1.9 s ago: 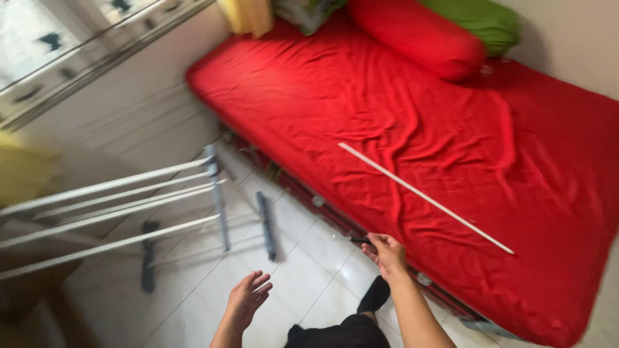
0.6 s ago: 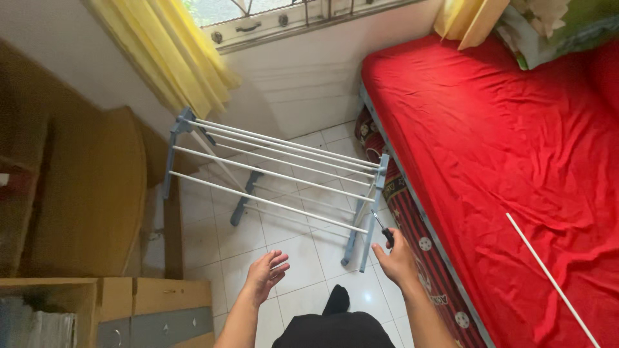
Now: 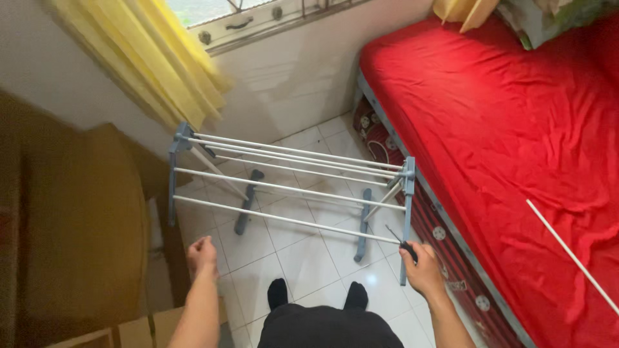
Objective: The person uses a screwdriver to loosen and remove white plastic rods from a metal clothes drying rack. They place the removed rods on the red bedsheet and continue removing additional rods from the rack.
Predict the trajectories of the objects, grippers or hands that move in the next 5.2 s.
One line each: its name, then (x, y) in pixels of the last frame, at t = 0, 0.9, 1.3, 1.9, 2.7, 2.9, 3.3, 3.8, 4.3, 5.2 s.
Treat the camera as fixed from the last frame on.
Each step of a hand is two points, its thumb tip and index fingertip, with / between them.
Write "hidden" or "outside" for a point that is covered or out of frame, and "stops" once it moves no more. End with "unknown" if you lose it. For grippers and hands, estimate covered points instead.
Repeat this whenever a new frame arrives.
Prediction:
black-handled screwdriver: (403, 245) (447, 264) (450, 247) (472, 228) (364, 241) (357, 240) (355, 242) (357, 253) (371, 263) (432, 277)
gray and white clothes drying rack: (293, 189) (304, 189) (303, 183) (318, 174) (332, 163) (332, 165) (332, 165) (336, 166) (336, 171) (327, 177)
left hand: (208, 236)/(204, 239) (177, 207)/(186, 224) (172, 200)/(176, 218) (195, 210)/(202, 230) (231, 226)/(248, 243) (227, 227)/(247, 244) (234, 231)/(249, 239) (245, 229)/(250, 229) (255, 236)/(258, 235) (252, 244)/(229, 235)
right hand: (402, 251)/(406, 245) (439, 265)/(437, 264) (441, 247)/(441, 249) (466, 227)/(473, 223) (359, 247)/(363, 241) (353, 246)/(355, 242) (350, 248)/(352, 244) (355, 264)/(359, 251) (369, 271)/(373, 261) (436, 288)/(431, 275)

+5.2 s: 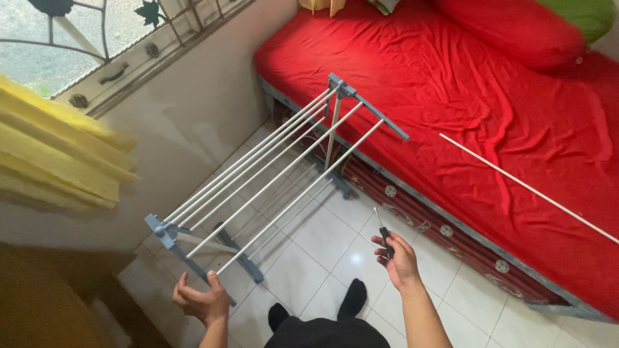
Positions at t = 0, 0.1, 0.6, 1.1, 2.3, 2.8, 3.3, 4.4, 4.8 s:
black-handled screwdriver: (384, 232) (390, 230) (414, 216) (411, 163) (395, 145) (396, 141) (399, 139) (394, 138) (355, 179)
gray and white clothes drying rack: (266, 184) (264, 183) (261, 172) (254, 171) (268, 172) (268, 171) (266, 171) (265, 170) (260, 178)
white plastic rod: (300, 197) (300, 197) (286, 191) (297, 189) (326, 177) (324, 173) (308, 173) (307, 186) (300, 196)
left hand: (212, 275)/(185, 277) (221, 262)/(193, 260) (301, 212)/(281, 197) (338, 165)/(324, 155) (379, 140)/(373, 149) (383, 136)/(371, 147) (379, 143)/(374, 145) (316, 201)/(317, 198) (282, 218)/(284, 215)
right hand: (390, 240)/(383, 232) (395, 237)/(389, 227) (416, 220)/(413, 213) (409, 168)/(407, 168) (388, 157)/(387, 157) (389, 150)/(388, 151) (391, 149)/(391, 151) (390, 146)/(387, 134) (349, 185)/(349, 182)

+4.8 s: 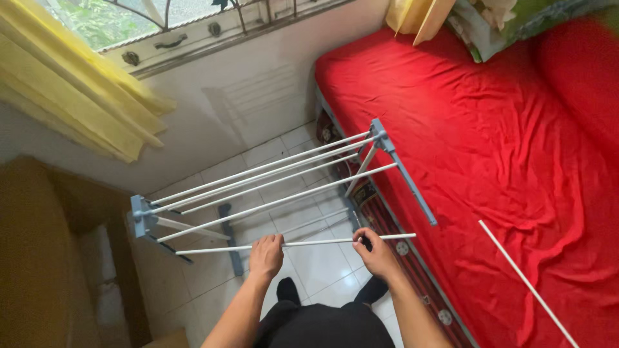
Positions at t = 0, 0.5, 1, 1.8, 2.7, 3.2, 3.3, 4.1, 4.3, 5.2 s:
black-handled screwdriver: (364, 240) (334, 277) (301, 293) (260, 283) (246, 311) (205, 293) (208, 286) (185, 303) (183, 293) (173, 294)
gray and white clothes drying rack: (269, 198) (264, 206) (259, 216) (277, 209) (259, 211) (259, 214) (260, 214) (276, 211) (273, 213) (262, 214)
white plastic rod: (296, 244) (285, 258) (278, 276) (284, 266) (246, 268) (246, 268) (246, 268) (244, 267) (248, 267) (255, 268)
left hand: (277, 248)/(280, 244) (247, 257)/(245, 254) (227, 277)/(238, 265) (183, 279)/(181, 263) (161, 265)/(170, 272) (160, 266)/(171, 272) (161, 266)/(172, 271) (166, 267)/(180, 270) (160, 270)/(178, 270) (170, 304)/(180, 296)
right hand: (354, 244)/(356, 240) (322, 282)/(319, 285) (286, 297)/(282, 296) (261, 258)/(256, 261) (241, 305)/(238, 301) (199, 301)/(202, 294) (200, 297)/(207, 295) (179, 296)/(181, 293) (181, 293)/(172, 282) (160, 300)/(163, 289)

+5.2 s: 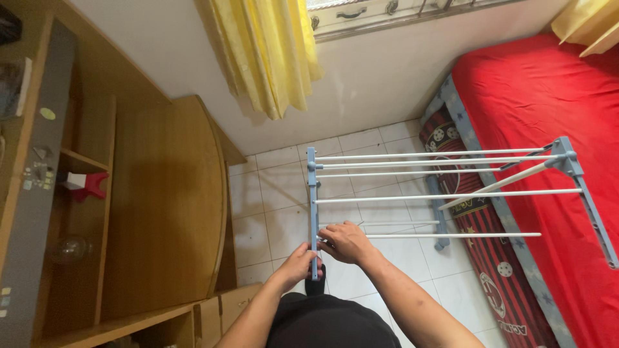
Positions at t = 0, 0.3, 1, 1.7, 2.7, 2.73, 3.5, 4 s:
black-handled screwdriver: (331, 243) (330, 243) (356, 234) (444, 235) outside outside outside outside
gray and white clothes drying rack: (437, 189) (437, 190) (436, 191) (418, 197) stops
white plastic rod: (429, 236) (430, 244) (441, 211) (407, 261) (470, 286) (473, 287) outside outside
left hand: (315, 252)/(320, 249) (311, 250)/(318, 253) (312, 251)/(318, 253) (376, 262)/(377, 250) (466, 293)/(462, 288) (470, 294)/(465, 289) outside outside
right hand: (319, 245)/(321, 237) (318, 249)/(320, 237) (338, 239)/(358, 235) (430, 221)/(428, 238) outside outside outside outside

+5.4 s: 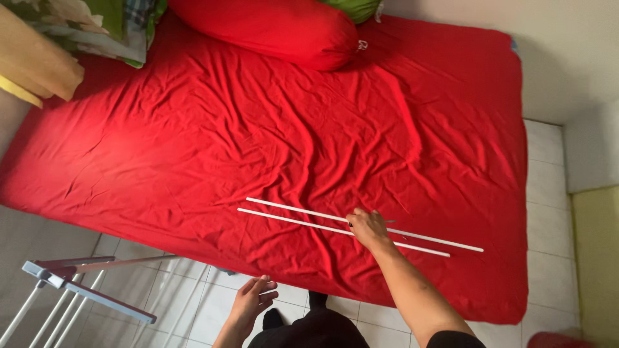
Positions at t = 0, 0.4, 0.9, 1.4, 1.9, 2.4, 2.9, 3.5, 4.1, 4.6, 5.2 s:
black-handled screwdriver: (372, 223) (368, 224) (347, 226) (303, 272) (231, 315) (170, 339) outside outside outside outside outside
gray and white clothes drying rack: (82, 300) (82, 300) (82, 300) (82, 300) (82, 300) (82, 300) (82, 300) (82, 300) (82, 300) (93, 318) (80, 311)
white plastic rod: (365, 224) (362, 224) (277, 205) stops
left hand: (265, 279)/(270, 282) (266, 282)/(272, 283) (264, 285)/(271, 285) (221, 342)/(231, 333) outside outside outside outside outside outside outside
right hand: (352, 226)/(351, 222) (351, 225)/(349, 225) (347, 234)/(346, 222) (299, 277)/(296, 267) (244, 311)/(246, 305) (183, 341)/(177, 343) outside outside outside outside outside

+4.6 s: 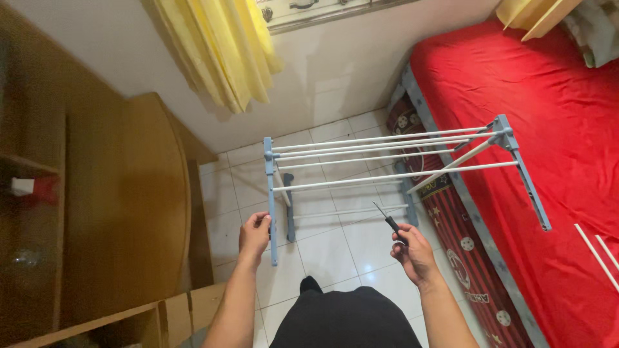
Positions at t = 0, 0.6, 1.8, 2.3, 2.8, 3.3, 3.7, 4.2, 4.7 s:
black-handled screwdriver: (392, 223) (382, 218) (327, 210) (322, 208) (321, 206) (320, 204) (318, 202) (310, 204) (304, 205)
gray and white clothes drying rack: (389, 173) (396, 163) (399, 183) stops
left hand: (269, 216)/(271, 215) (285, 220)/(279, 211) (308, 229)/(308, 228) (308, 228)/(308, 228) (308, 227)/(308, 226) (305, 225)/(306, 224) (304, 224)/(305, 222) (306, 232)/(305, 221) (307, 231)/(309, 228)
right hand: (401, 232)/(397, 227) (395, 227)/(390, 219) (323, 212)/(328, 203) (315, 210)/(320, 201) (314, 208)/(319, 200) (315, 206)/(320, 197) (312, 205)/(317, 196) (305, 205)/(308, 193) (307, 204)/(305, 201)

